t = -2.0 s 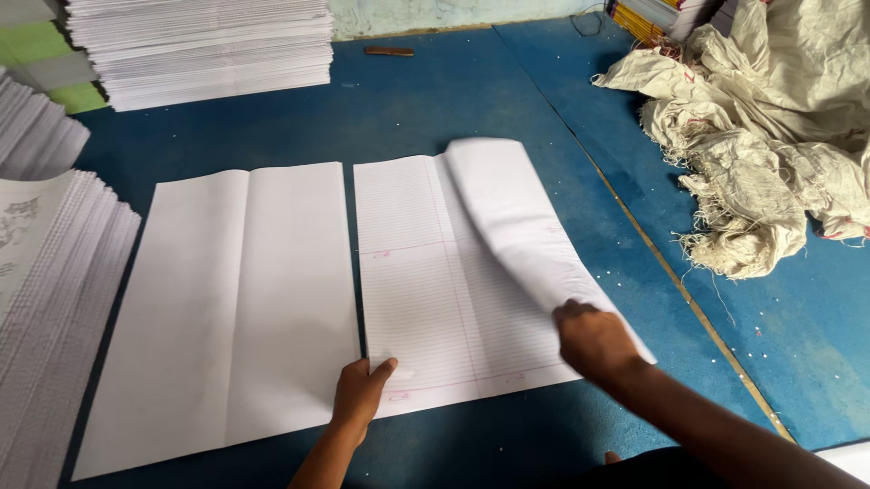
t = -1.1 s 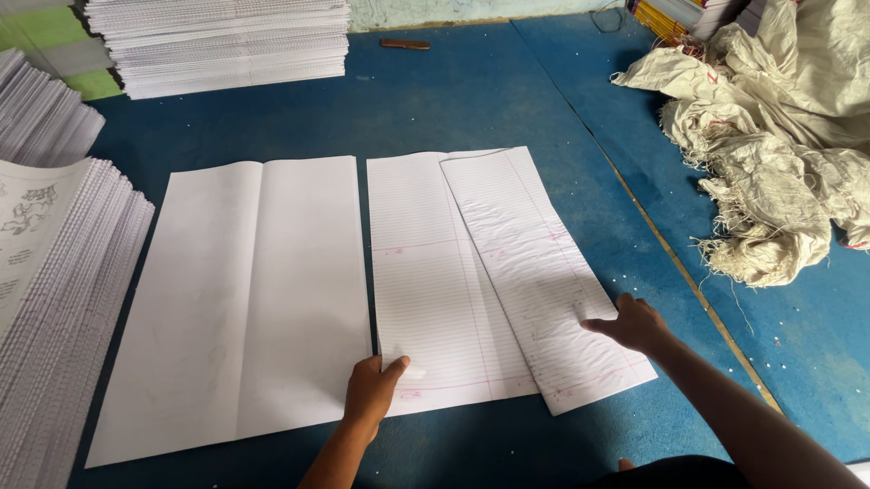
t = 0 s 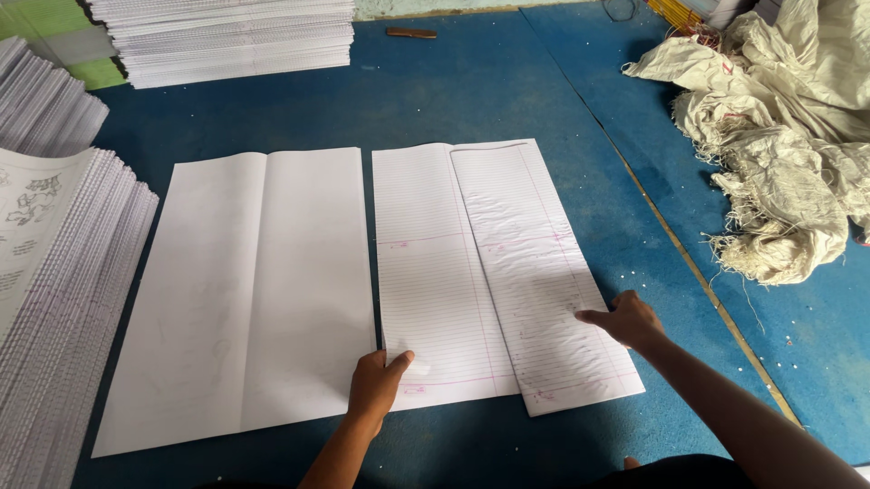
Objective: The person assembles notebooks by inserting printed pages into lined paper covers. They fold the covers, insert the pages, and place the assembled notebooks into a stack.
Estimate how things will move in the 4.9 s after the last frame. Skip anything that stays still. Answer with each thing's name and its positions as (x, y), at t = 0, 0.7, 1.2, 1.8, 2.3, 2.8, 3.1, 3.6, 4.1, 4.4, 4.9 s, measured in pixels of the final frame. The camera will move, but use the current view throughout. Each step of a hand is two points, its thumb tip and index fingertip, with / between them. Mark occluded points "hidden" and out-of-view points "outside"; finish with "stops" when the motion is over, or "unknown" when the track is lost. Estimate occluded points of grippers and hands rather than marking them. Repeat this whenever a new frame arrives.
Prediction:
large lined paper sheets: (443, 272) (441, 271) (441, 270) (439, 270) (439, 270) (442, 268) (497, 251) (528, 258) (534, 263) stops
left hand: (410, 355)/(409, 374) (410, 356)/(409, 374) (409, 356)/(405, 377) (407, 356)/(410, 373) (407, 357)/(410, 371) (441, 334)/(440, 340) (546, 326)/(545, 324) (584, 328)/(576, 355) (489, 333)/(480, 323) (501, 325)/(508, 337) (515, 320)/(520, 329)
right hand: (569, 315)/(609, 318) (589, 306)/(612, 301) (587, 285)/(590, 275) (578, 288)/(583, 282) (575, 291)/(584, 285) (571, 288)/(582, 286) (565, 281)/(576, 282) (573, 271)/(570, 288) (579, 285)/(580, 301) (582, 291)/(585, 295) (586, 285)/(591, 296)

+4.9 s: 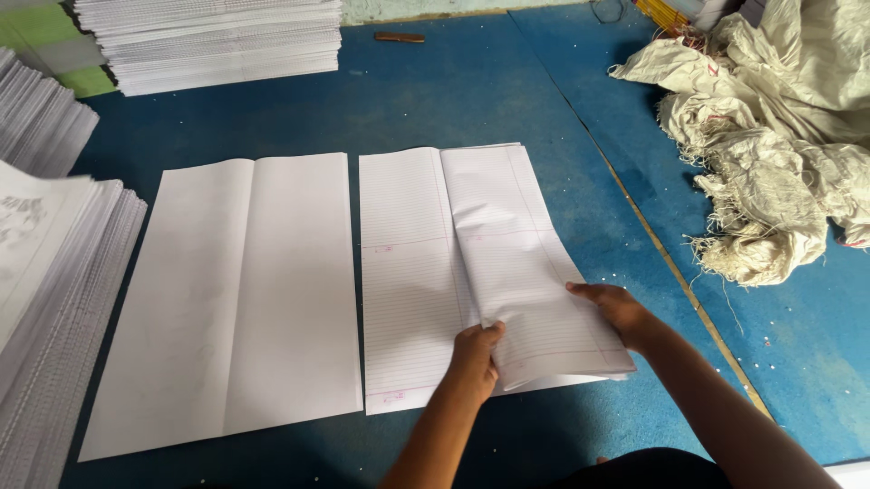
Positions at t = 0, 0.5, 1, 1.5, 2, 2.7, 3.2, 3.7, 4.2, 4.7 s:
large lined paper sheets: (523, 265) (521, 272) (463, 239) (349, 269) (353, 295) (351, 297) (285, 286) (271, 296) (252, 304) (252, 304)
sheet printed with pictures on one side: (241, 291) (241, 291) (241, 291) (241, 291) (241, 291) (233, 292) (222, 294) (217, 300) (208, 293) (215, 283)
left hand: (500, 322)/(506, 330) (492, 342)/(497, 350) (361, 324)/(366, 329) (139, 407)/(110, 416) (136, 417)/(99, 425) (136, 378)/(113, 373) (165, 378)/(135, 373) (192, 370)/(183, 387) (222, 367)/(198, 390) (221, 369)/(200, 389)
right hand: (570, 286)/(576, 297) (566, 305)/(565, 293) (519, 270)/(517, 249) (411, 313)/(415, 293) (411, 336)/(413, 321) (410, 336)/(412, 318) (356, 321)/(360, 303) (339, 331)/(355, 322) (250, 320)/(272, 326) (230, 335)/(237, 347)

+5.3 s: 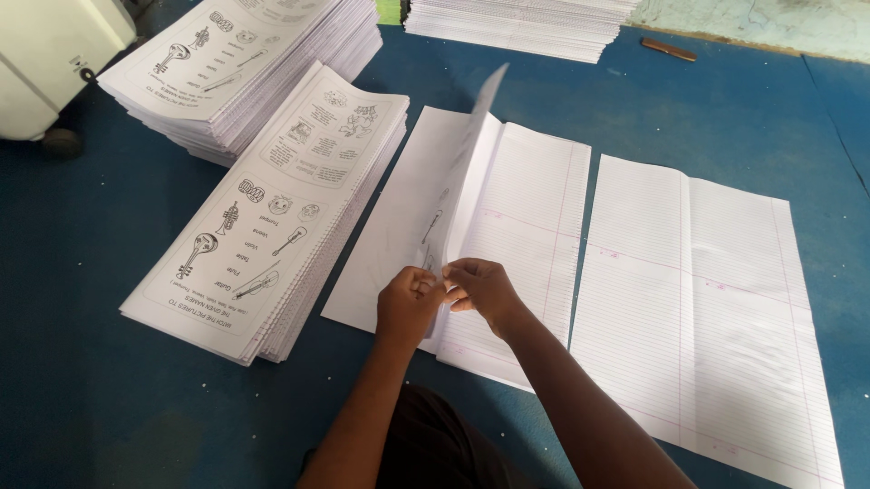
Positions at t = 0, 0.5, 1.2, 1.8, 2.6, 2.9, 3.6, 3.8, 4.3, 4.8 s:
sheet printed with pictures on one side: (455, 211) (473, 232) (519, 247) (523, 248) (537, 244) (553, 246) (541, 240) (535, 224) (646, 147) (646, 167)
left hand: (444, 284)/(433, 282) (385, 264)/(381, 270) (460, 288)/(447, 289) (480, 291)/(474, 295) (496, 292)/(496, 298) (490, 287)/(499, 298) (484, 246)/(504, 242) (486, 225)/(496, 215) (598, 161)/(607, 152) (582, 212)/(583, 202)
right hand: (449, 269)/(444, 276) (496, 279)/(489, 286) (561, 322)/(559, 332) (555, 317)/(568, 320) (581, 249)/(568, 260) (587, 243)/(580, 232) (594, 252)/(591, 222) (619, 277)/(610, 250) (701, 210)/(702, 179) (692, 229)/(691, 200)

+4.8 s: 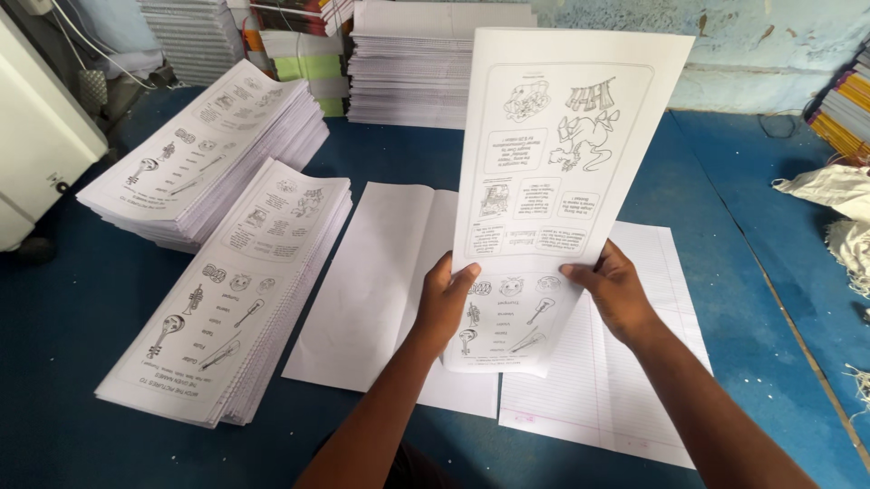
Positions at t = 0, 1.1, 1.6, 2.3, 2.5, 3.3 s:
sheet printed with pictures on one side: (533, 224) (526, 229) (513, 248) (500, 313) stops
left hand: (477, 267)/(482, 258) (456, 335)/(460, 335) (458, 348)/(462, 346) (456, 364)/(455, 364) (440, 361)/(444, 363) (460, 365)/(467, 372)
right hand: (564, 270)/(562, 247) (561, 261)/(560, 244) (548, 252)/(545, 243) (529, 329)/(539, 331) (528, 334)/(537, 337) (533, 350)/(536, 340)

